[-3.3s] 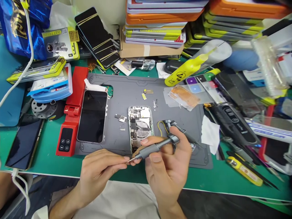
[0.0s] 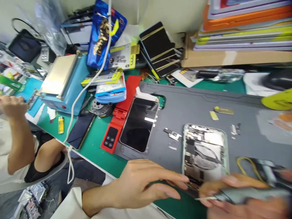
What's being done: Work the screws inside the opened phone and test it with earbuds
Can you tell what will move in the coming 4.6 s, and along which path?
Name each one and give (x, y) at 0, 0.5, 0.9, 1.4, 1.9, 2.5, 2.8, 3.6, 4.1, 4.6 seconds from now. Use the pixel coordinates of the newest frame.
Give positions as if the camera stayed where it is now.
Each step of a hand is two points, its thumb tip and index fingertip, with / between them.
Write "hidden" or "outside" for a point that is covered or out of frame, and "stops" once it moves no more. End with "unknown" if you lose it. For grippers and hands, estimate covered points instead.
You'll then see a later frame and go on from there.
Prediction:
gray precision screwdriver: hidden hidden (254, 206) (241, 198) (236, 200) (224, 192) outside outside outside outside
left hand: (182, 203)/(191, 189) (171, 180)/(164, 193) (174, 182)/(169, 194) (175, 181)/(170, 193) (167, 151)/(171, 148) (180, 157)/(182, 158) (193, 169)/(198, 170) (194, 163)/(196, 166) (161, 149)/(166, 144) (148, 140)/(139, 119)

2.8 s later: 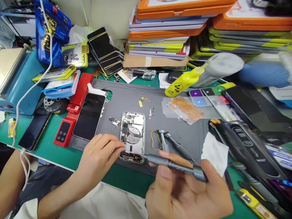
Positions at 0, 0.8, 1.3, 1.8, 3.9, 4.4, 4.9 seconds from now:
gray precision screwdriver: (173, 165) (163, 165) (161, 164) (160, 167) hidden hidden hidden
assembled touchscreen smartphone: (89, 116) (89, 116) (89, 116) (90, 115) (85, 136) (87, 130) (87, 130)
left hand: (120, 147)/(123, 147) (121, 142)/(125, 145) (100, 137)/(103, 132) (96, 132)/(87, 115) (85, 161)/(81, 144) (87, 161)/(79, 140) (87, 157)/(85, 145)
right hand: (154, 159)/(209, 163) (145, 158)/(185, 157) (145, 156)/(186, 161) (144, 165)/(187, 167) unknown

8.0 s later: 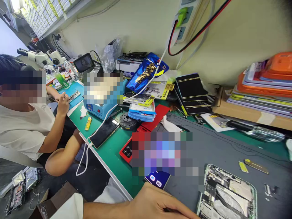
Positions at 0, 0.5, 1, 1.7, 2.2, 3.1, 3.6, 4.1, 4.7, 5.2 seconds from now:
left hand: outside outside outside outside outside (204, 218)/(218, 213) (203, 208)/(215, 200) (198, 205)/(213, 202) (192, 201)/(211, 202) (193, 202)/(212, 202)

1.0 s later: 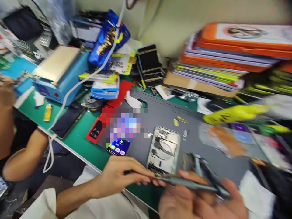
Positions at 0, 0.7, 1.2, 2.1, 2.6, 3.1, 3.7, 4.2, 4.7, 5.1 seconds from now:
gray precision screwdriver: (192, 184) (198, 183) (203, 186) (236, 197) (199, 169) (186, 165) (183, 163) (188, 164) (186, 161) (188, 163)
left hand: (151, 180)/(156, 175) (151, 179)/(161, 174) (150, 176)/(163, 173) (152, 169)/(160, 162) (153, 161)/(160, 153) (150, 161)/(159, 155) (146, 160)/(158, 155) (147, 160)/(158, 155) (148, 160)/(159, 155) (150, 162)/(158, 155)
right hand: (177, 181)/(232, 188) (181, 180)/(233, 182) (178, 179)/(244, 186) (201, 182)/(288, 212) (179, 165)/(227, 166) (170, 164)/(201, 159) (182, 169)/(198, 158) (181, 167)/(201, 158) (188, 167)/(206, 159) (186, 166)/(207, 159)

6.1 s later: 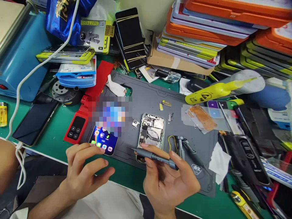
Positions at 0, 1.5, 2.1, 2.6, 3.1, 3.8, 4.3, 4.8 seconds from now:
gray precision screwdriver: (154, 157) (164, 159) (171, 157) (164, 151) (162, 150) (158, 148) (163, 151) (205, 163)
left hand: (109, 160)/(104, 163) (133, 194)/(137, 158) (128, 174)/(128, 183) (128, 173)/(128, 182) (127, 173)/(127, 182) (125, 179)/(123, 184) (104, 167)/(110, 168) (94, 144)/(86, 126)
right hand: (144, 157)/(168, 152) (166, 161)/(183, 140) (147, 150)/(192, 157) (149, 150)/(182, 146) (165, 157)/(183, 150) (159, 150)/(176, 143) (150, 152)/(171, 141) (206, 166)/(220, 138)

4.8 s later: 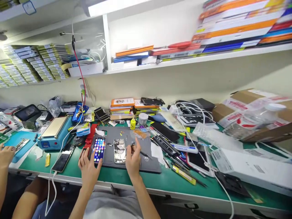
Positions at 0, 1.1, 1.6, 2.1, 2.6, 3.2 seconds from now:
gray precision screwdriver: (134, 147) (155, 150) (153, 148) (152, 146) (151, 148) (154, 150)
left hand: (98, 157)/(94, 149) (101, 162)/(97, 153) (103, 163)/(102, 154) (103, 160)/(99, 150) (104, 162)/(101, 154) (105, 164)/(100, 155)
right hand: (130, 146)/(135, 138) (148, 147)/(157, 147) (151, 146)/(154, 146) (152, 147)/(151, 145) (152, 148)/(151, 146) (152, 150)/(155, 149)

